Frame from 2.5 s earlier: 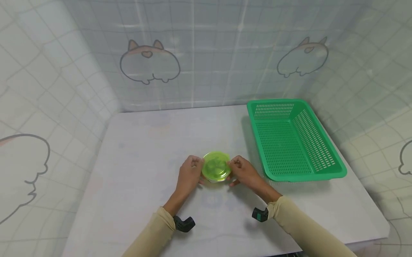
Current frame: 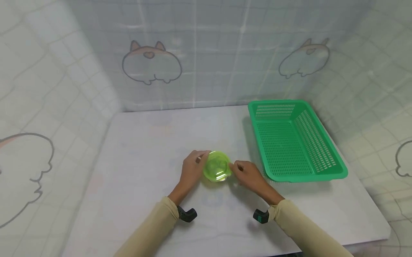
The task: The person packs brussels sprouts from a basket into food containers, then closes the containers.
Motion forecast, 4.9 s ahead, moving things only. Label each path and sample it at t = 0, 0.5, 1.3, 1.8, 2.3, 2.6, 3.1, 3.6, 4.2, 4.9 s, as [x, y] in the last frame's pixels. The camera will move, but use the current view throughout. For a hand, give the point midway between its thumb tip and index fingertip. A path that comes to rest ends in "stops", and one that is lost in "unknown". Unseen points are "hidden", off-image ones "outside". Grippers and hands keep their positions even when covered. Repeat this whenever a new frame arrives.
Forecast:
left hand: [203, 153] [198, 161] [201, 161] [201, 162] [203, 159] stops
right hand: [228, 171] [225, 168] [226, 170] [226, 171] [224, 173] [225, 173] [220, 182] [222, 177] stops

